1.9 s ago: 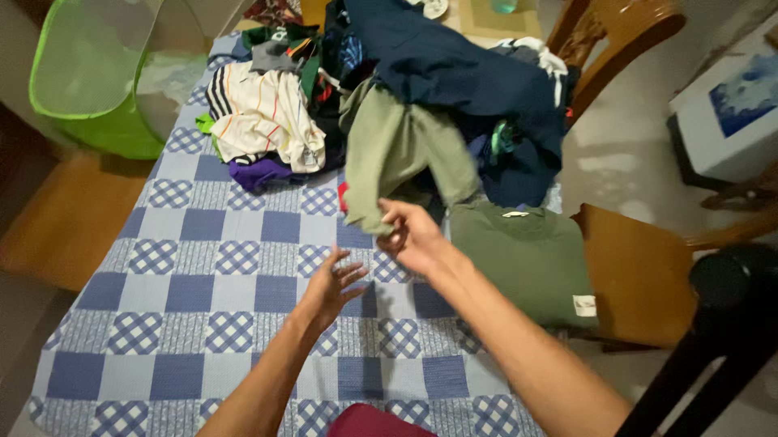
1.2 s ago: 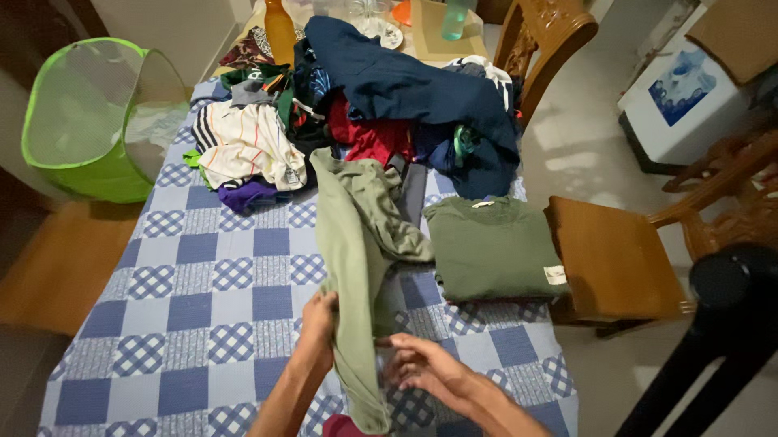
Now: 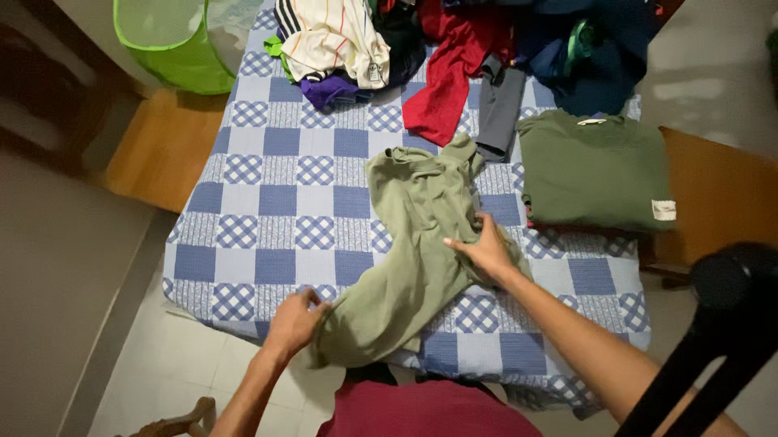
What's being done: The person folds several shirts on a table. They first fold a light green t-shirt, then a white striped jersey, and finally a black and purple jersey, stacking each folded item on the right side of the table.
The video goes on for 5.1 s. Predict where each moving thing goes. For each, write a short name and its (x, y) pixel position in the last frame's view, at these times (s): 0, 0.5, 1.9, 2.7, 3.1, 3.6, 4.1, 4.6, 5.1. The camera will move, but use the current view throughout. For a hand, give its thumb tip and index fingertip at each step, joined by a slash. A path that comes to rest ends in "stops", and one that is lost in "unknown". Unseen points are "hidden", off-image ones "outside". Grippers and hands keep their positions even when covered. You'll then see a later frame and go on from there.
light green t-shirt: (416, 249) (381, 228) (265, 229) (313, 223) (309, 219) (335, 256) (346, 255) (333, 253) (331, 258)
left hand: (329, 304)/(316, 305) (347, 217)/(340, 217) (96, 173)/(149, 172) (244, 313)/(257, 264) (207, 265)/(212, 255) (235, 318)/(244, 315) (275, 205)/(267, 175) (276, 198)/(277, 209) (231, 224)/(224, 221)
right hand: (449, 240)/(483, 215) (358, 255)/(376, 217) (418, 217)/(430, 213) (406, 249)/(408, 253) (490, 193)/(491, 195) (485, 316)/(492, 316) (453, 244)/(484, 234) (449, 237)/(458, 235) (460, 239)/(478, 232)

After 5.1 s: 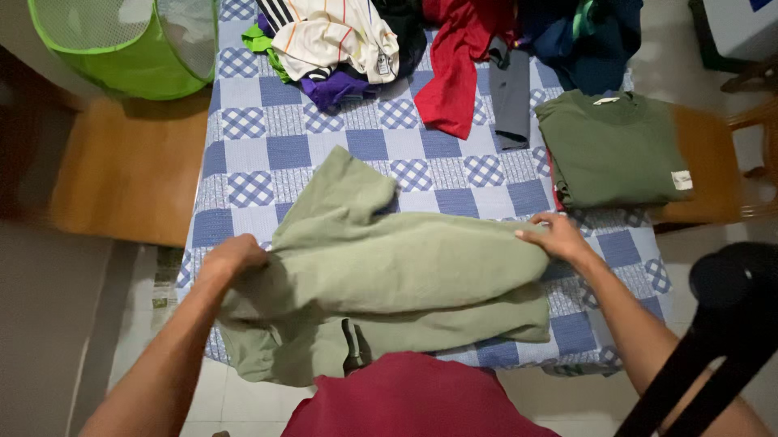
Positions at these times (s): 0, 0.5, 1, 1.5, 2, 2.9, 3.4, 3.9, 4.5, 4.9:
light green t-shirt: (387, 273) (396, 271) (403, 272) (395, 239) (424, 17) (387, 190) (384, 197) (379, 204) (381, 209) (389, 245)
left hand: (266, 255)/(254, 252) (313, 229)/(291, 232) (311, 207)/(313, 219) (170, 40)/(197, 52) outside (269, 287)/(269, 261) (281, 281)/(270, 272) (242, 343)/(248, 344) (236, 277)/(226, 286) (214, 324)/(220, 336)
right hand: (518, 233)/(530, 223) (518, 254)/(525, 243) (518, 234)/(525, 221) (631, 148)/(626, 150) outside (535, 275)/(514, 259) (506, 261)/(538, 243) (550, 271)/(546, 273) (548, 273)/(552, 266) (585, 323)/(592, 318)

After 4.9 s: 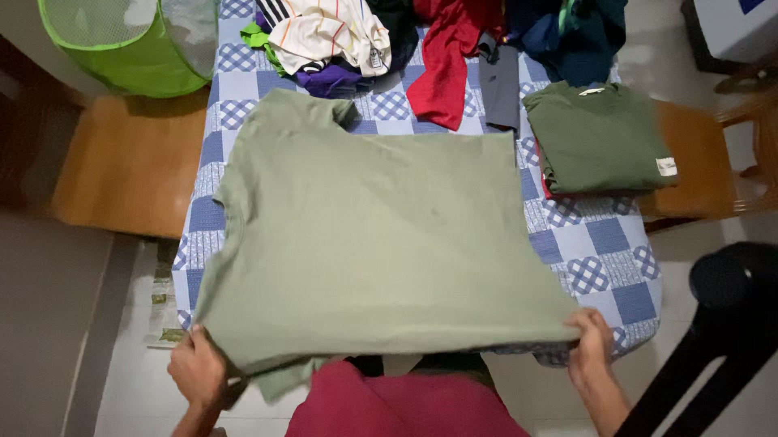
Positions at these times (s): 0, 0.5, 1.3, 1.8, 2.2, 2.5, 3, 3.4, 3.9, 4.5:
light green t-shirt: (374, 243) (372, 244) (365, 231) (364, 223) (363, 220) (361, 211) (361, 219) (358, 210) (365, 244) (364, 260)
left hand: (198, 324)/(205, 336) (221, 295)/(188, 291) (234, 200)/(197, 183) (275, 98)/(258, 102) (284, 90)/(270, 105) (246, 87)/(247, 87) (269, 116)/(257, 122) (230, 114)/(218, 98) (242, 265)/(242, 230) (233, 307)/(234, 267)
right hand: (570, 317)/(576, 312) (548, 296)/(555, 289) (515, 224)/(531, 210) (475, 153)/(492, 134) (479, 143)/(484, 131) (489, 143)/(496, 140) (488, 138)/(495, 134) (499, 149)/(498, 140) (511, 225)/(506, 214) (518, 250)/(513, 235)

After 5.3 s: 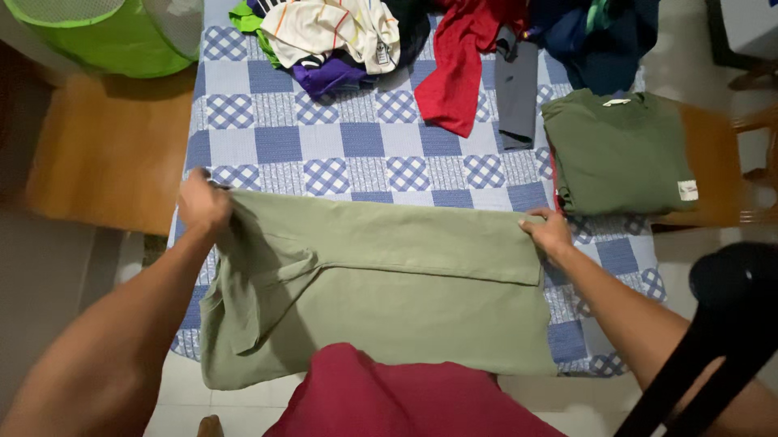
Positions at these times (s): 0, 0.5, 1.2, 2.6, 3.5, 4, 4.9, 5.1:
light green t-shirt: (379, 282) (374, 279) (375, 274) (372, 254) (365, 263) stops
left hand: (227, 186)/(201, 175) (183, 182)/(181, 190) (221, 189)/(202, 184) (300, 245)/(291, 207) (284, 212)/(281, 213) (304, 207)/(296, 200) (114, 242)/(105, 249) (123, 260)/(60, 246)
right hand: (521, 224)/(529, 216) (540, 210)/(547, 209) (521, 222)/(536, 212) (476, 235)/(485, 207) (487, 281)/(500, 248) (489, 288)/(502, 253) (494, 303)/(507, 267) (495, 302)/(507, 267)

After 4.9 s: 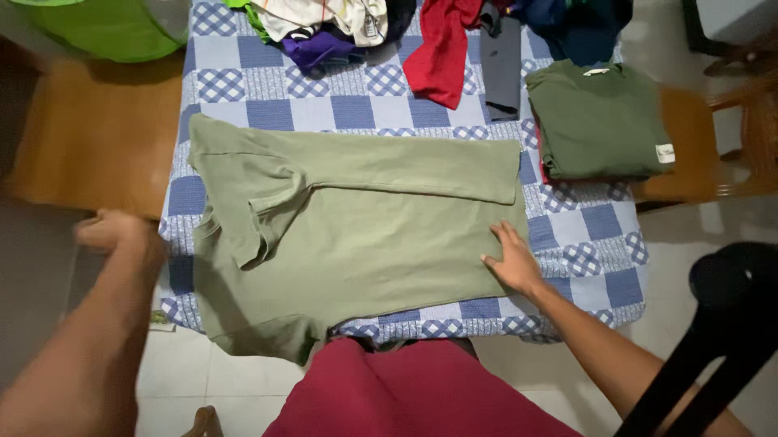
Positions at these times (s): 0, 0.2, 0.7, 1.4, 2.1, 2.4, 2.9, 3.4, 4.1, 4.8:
light green t-shirt: (359, 228) (359, 228) (364, 228) (366, 217) (358, 209) (359, 206) (361, 203) (364, 207) (362, 214) (365, 229)
left hand: (109, 206)/(100, 215) (118, 222)/(56, 206) (251, 261)/(243, 227) (225, 245)/(224, 232) (230, 183)/(220, 171) (244, 125)/(240, 128) (229, 122)/(228, 135) (231, 139)/(223, 143) (272, 197)/(268, 165) (244, 309)/(202, 310)
right hand: (484, 260)/(495, 226) (484, 259)/(495, 226) (358, 235)/(354, 218) (276, 218)/(270, 210) (292, 221)/(309, 211) (299, 162)/(320, 164) (303, 138)/(331, 126) (312, 153)/(321, 140) (435, 173)/(439, 165) (518, 277)/(543, 278)

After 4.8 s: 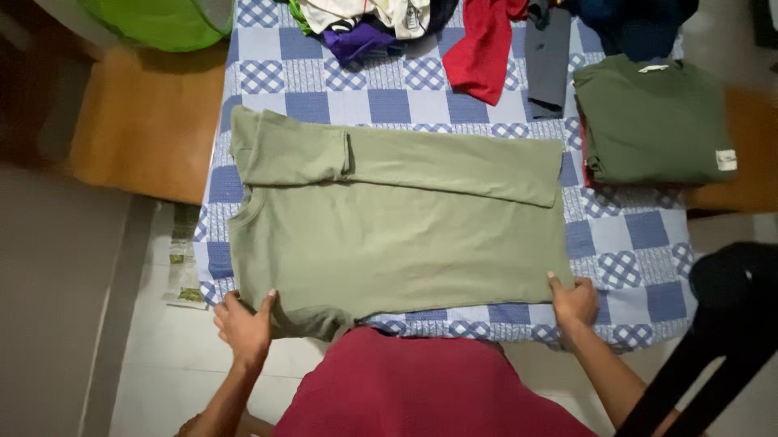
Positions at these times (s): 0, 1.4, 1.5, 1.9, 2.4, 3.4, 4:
light green t-shirt: (395, 221) (399, 189) (398, 189) (400, 181) (395, 175) stops
left hand: (275, 293)/(236, 291) (284, 188)/(264, 178) (284, 197)/(264, 191) (262, 154)/(245, 150) (271, 162)/(243, 147) (354, 176)/(340, 174) (356, 197)/(354, 164)
right hand: (550, 278)/(576, 281) (547, 215)/(556, 206) (548, 216)/(560, 210) (553, 190)/(556, 192) (547, 188)/(567, 188) (493, 216)/(504, 195) (495, 217)/(509, 194)

